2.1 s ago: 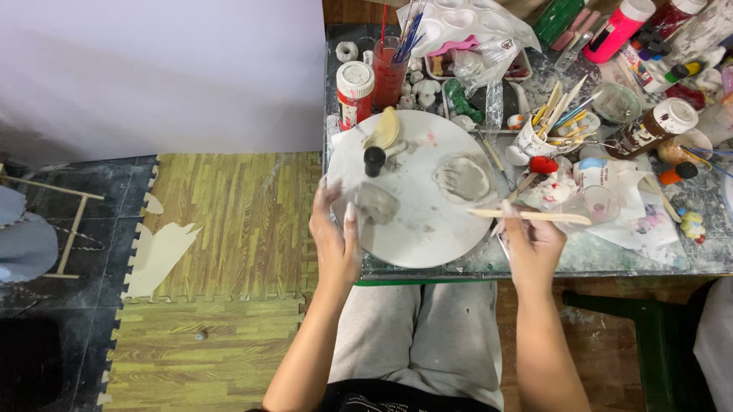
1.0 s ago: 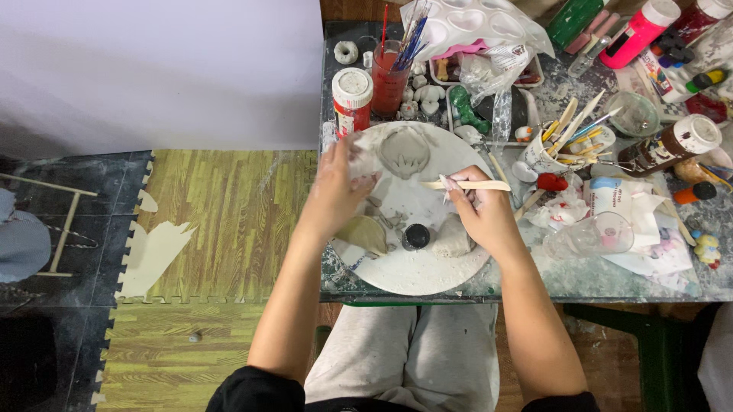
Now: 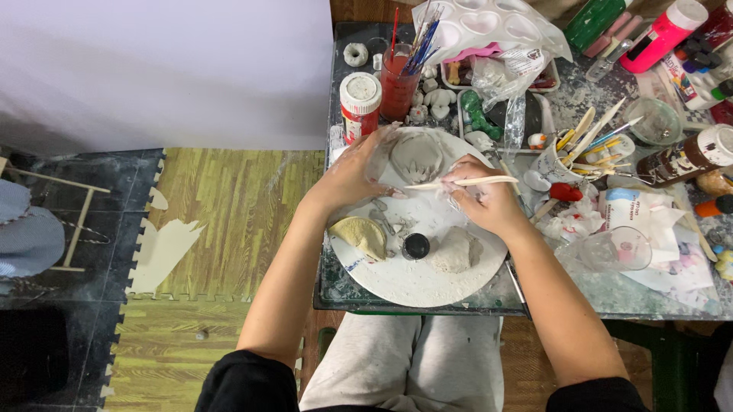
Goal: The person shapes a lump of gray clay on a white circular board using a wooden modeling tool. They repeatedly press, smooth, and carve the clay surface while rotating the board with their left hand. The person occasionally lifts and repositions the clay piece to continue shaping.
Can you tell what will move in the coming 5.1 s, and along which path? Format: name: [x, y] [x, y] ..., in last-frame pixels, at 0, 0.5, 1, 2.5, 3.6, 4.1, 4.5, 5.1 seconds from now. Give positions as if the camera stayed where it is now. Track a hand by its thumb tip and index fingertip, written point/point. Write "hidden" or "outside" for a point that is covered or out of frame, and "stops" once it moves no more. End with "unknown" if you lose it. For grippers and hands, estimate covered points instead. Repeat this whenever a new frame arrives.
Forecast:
wooden modeling tool: [462, 183] [475, 175] [505, 161] [505, 156] [544, 139] [510, 147] [499, 144] [478, 160]
white circular board: [418, 216] [418, 216] [418, 216] [445, 180] [435, 188] [435, 177] stops
shallow gray clay dish: [416, 157] [426, 148] [436, 140] [433, 126] [428, 129] [440, 119] [442, 116] [436, 118]
left hand: [398, 196]/[396, 120] [406, 188]/[408, 109] [419, 181]/[417, 104] [427, 158]/[434, 76] [425, 162]/[433, 81] [433, 154]/[440, 73] stops
right hand: [446, 193]/[443, 180] [463, 182]/[459, 172] [484, 167]/[495, 166] [488, 164]/[491, 155] [540, 140]/[547, 116] [498, 159]/[492, 145] [485, 154]/[485, 140] [464, 163]/[466, 153]

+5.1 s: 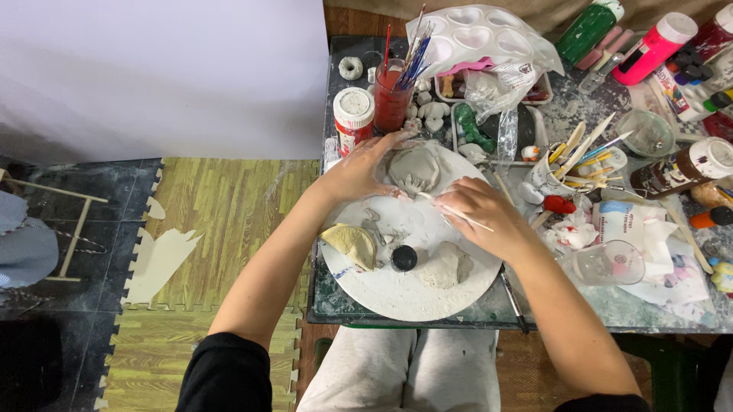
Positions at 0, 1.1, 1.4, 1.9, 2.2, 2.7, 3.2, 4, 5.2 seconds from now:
wooden modeling tool: [455, 212] [468, 195] [474, 188] [464, 193] [470, 184] [474, 183] [481, 181] [573, 212] [485, 271]
white circular board: [412, 230] [412, 230] [412, 230] [412, 230] [412, 230] [412, 230] [412, 230] [414, 238] [413, 262]
shallow gray clay dish: [413, 169] [406, 169] [406, 168] [406, 169] [404, 168] [403, 168] [404, 171] [380, 183] [404, 307]
left hand: [409, 203]/[415, 127] [400, 202]/[405, 127] [398, 201]/[404, 129] [398, 200]/[405, 128] [397, 198]/[406, 127] [396, 201]/[404, 130] [399, 204]/[406, 130] [385, 221]/[361, 158] [390, 287]/[387, 236]
right hand: [441, 213]/[443, 205] [457, 202]/[451, 191] [460, 196]/[454, 189] [456, 197]/[450, 187] [460, 193]/[451, 184] [461, 193]/[452, 183] [465, 191]/[458, 184] [553, 209]/[555, 199] [466, 260]/[463, 264]

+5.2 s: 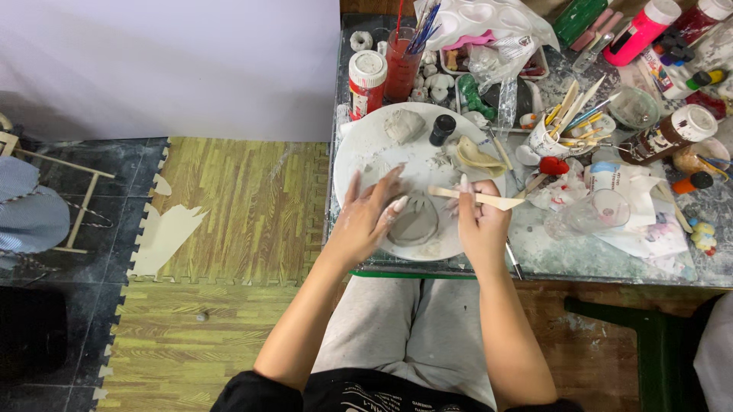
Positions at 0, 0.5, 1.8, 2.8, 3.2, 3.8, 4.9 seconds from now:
wooden modeling tool: [476, 198] [454, 211] [451, 218] [488, 201] [452, 212] [490, 198] [473, 187]
shallow gray clay dish: [411, 220] [413, 211] [413, 209] [414, 205] [414, 205] [418, 205] [421, 208]
left hand: [400, 202]/[397, 164] [406, 194]/[399, 154] [407, 197]/[391, 154] [406, 196]/[385, 151] [411, 201]/[387, 152] [421, 192]/[403, 147] [410, 182]/[386, 143]
right hand: [461, 189]/[458, 194] [437, 206]/[440, 202] [440, 222]/[441, 214] [470, 195]/[469, 193] [438, 211]/[442, 206] [474, 194]/[474, 190] [462, 191]/[467, 183]

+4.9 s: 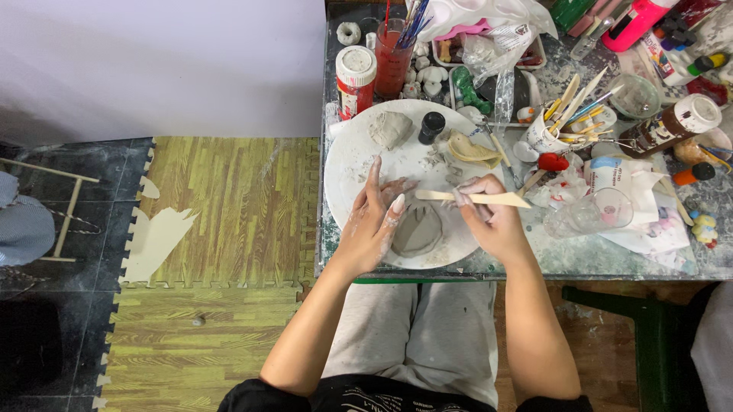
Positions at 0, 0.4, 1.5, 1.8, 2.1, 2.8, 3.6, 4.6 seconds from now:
wooden modeling tool: [472, 198] [472, 204] [481, 201] [462, 207] [460, 213] [472, 175] [467, 209] [465, 222]
left hand: [402, 202]/[374, 157] [404, 203]/[376, 156] [409, 208]/[383, 159] [414, 219]/[385, 168] [423, 222]/[388, 168] [408, 211]/[370, 164] [406, 209]/[380, 169] [417, 205]/[386, 160]
right hand: [459, 203]/[465, 195] [459, 204]/[468, 202] [468, 187]/[473, 202] [452, 194]/[459, 206] [452, 193]/[456, 206] [458, 181]/[460, 178] [451, 197]/[464, 205] [447, 219]/[453, 213]

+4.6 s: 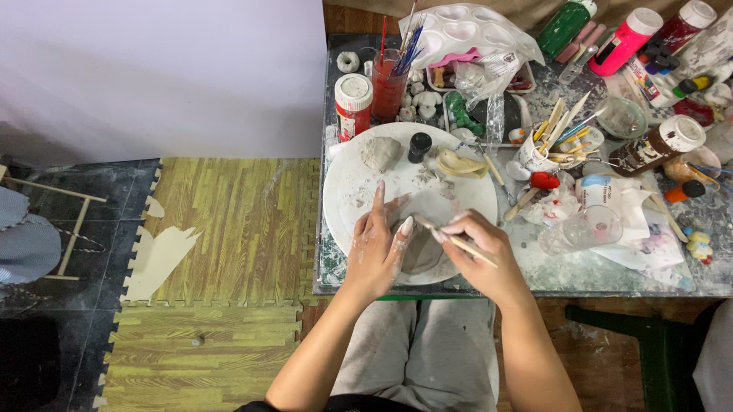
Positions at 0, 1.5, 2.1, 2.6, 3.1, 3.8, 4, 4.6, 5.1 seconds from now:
wooden modeling tool: [455, 240] [449, 245] [461, 251] [460, 262] [487, 239] [493, 244] [487, 243] [475, 238] [540, 262]
shallow gray clay dish: [417, 246] [414, 249] [416, 250] [419, 251] [419, 250] [418, 250] [418, 251] [416, 251] [437, 258]
left hand: [408, 225]/[378, 181] [389, 230]/[367, 188] [396, 238]/[377, 193] [400, 239]/[378, 194] [420, 268]/[407, 210] [428, 297]/[422, 227] [426, 293]/[417, 225] [403, 254]/[377, 202] [409, 284]/[383, 228]
right hand: [437, 237]/[443, 232] [432, 246]/[437, 246] [447, 243]/[452, 243] [443, 254]/[447, 251] [471, 235]/[477, 231] [479, 237]/[487, 231] [473, 239]/[481, 235] [463, 235]/[464, 232] [525, 252]/[527, 250]

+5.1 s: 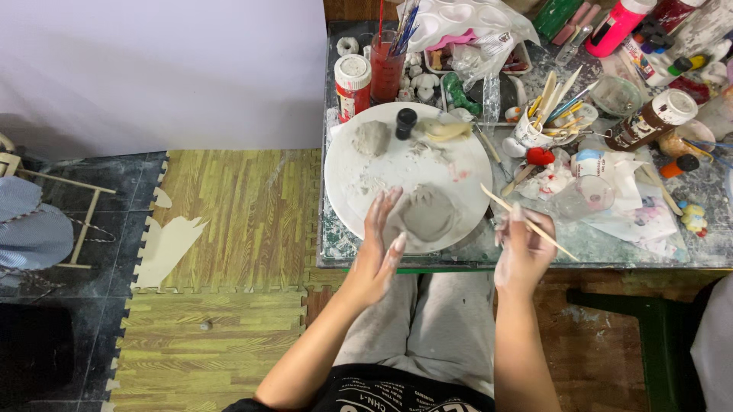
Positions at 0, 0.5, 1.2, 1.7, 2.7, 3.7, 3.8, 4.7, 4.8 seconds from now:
wooden modeling tool: [528, 223] [549, 227] [556, 215] [578, 221] [527, 174] [502, 166] [504, 165] [510, 171] [509, 184]
shallow gray clay dish: [427, 214] [457, 182] [450, 204] [460, 197] [458, 133] [464, 171] [466, 171] [466, 183] [465, 189]
left hand: [400, 238]/[376, 188] [443, 187]/[436, 151] [449, 185]/[452, 146] [447, 178]/[447, 141] [356, 108]/[356, 83] [389, 212]/[371, 163] [387, 211]/[371, 164] [372, 209]/[341, 161] [383, 220]/[358, 177]
right hand: [514, 214]/[516, 213] [539, 218]/[545, 215] [548, 206]/[550, 205] [570, 214]/[573, 211] [530, 171]/[531, 164] [451, 200]/[487, 165] [450, 201]/[485, 160] [465, 211]/[491, 172] [460, 217]/[495, 189]

